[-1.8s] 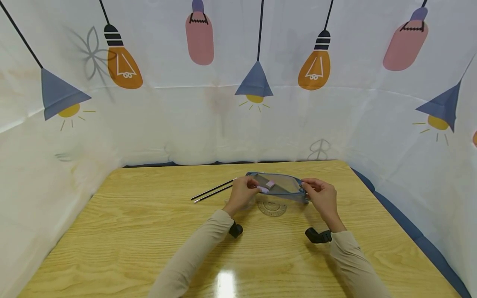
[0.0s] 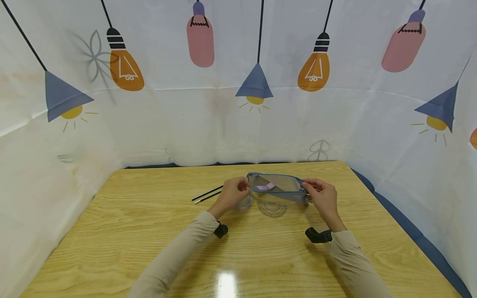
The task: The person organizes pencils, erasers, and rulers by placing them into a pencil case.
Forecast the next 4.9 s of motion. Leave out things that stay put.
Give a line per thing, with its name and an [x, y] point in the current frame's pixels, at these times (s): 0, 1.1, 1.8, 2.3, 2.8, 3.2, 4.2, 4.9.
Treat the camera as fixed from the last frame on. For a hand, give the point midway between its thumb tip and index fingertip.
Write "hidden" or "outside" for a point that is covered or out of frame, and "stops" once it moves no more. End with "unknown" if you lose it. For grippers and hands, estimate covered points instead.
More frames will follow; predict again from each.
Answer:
left hand: [250, 191] [246, 201] [247, 207] [245, 207] [244, 209] [245, 209] [240, 204] [241, 202]

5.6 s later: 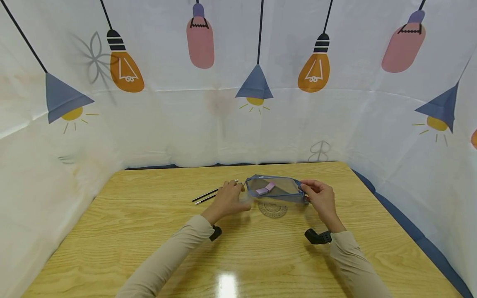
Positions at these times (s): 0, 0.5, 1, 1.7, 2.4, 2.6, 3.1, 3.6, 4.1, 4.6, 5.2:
clear plastic ruler: [247, 196] [251, 194] [256, 192] [261, 190] [265, 189] [266, 189] [267, 192] [267, 194] hidden hidden hidden
left hand: [247, 200] [253, 199] [259, 197] [264, 195] [269, 193] [269, 193] [271, 197] [271, 201] [270, 203] [269, 202] [269, 194]

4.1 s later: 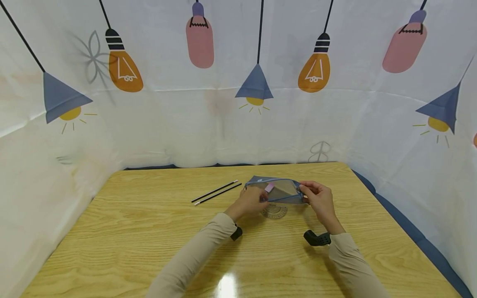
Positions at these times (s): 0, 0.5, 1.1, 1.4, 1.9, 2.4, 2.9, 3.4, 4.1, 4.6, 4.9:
left hand: [270, 204] [268, 203] [269, 194] [268, 192] [267, 193] [267, 194] [265, 195] [262, 195] [268, 202] [272, 211] [272, 214]

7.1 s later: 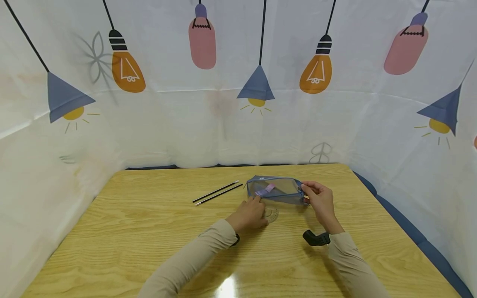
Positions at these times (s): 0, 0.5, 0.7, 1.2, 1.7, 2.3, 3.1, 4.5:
clear protractor: [271, 214] [268, 215] [267, 215] [264, 215] [265, 214] [264, 213] [262, 210] [255, 198]
left hand: [266, 220] [262, 224] [261, 224] [259, 222] [258, 225] [262, 222] [257, 212] [249, 207]

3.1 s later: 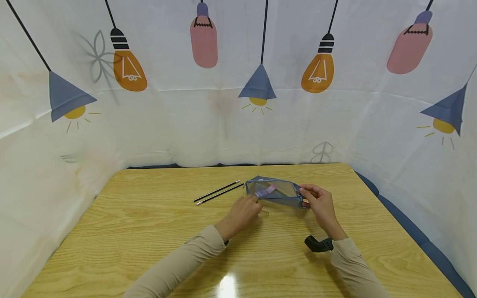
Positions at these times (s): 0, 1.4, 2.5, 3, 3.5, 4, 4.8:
clear protractor: [263, 209] [256, 198] [261, 196] [262, 196] [263, 196] [266, 197] hidden
left hand: [258, 212] [250, 207] [249, 201] [250, 200] [251, 200] [254, 200] [263, 201]

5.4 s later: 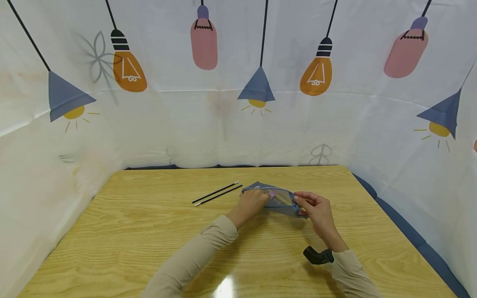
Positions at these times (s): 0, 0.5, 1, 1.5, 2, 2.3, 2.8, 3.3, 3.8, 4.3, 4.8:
black pencil: [219, 195] [219, 195] [219, 195] [219, 195] [219, 195] [219, 195] [219, 195] [219, 195] [219, 195] [229, 189] [229, 193]
left hand: [267, 201] [264, 203] [255, 208] [247, 205] [240, 200] [235, 198] [225, 195] [220, 195] [220, 195] [221, 198] [221, 199]
right hand: [297, 198] [299, 197] [300, 195] [300, 192] stops

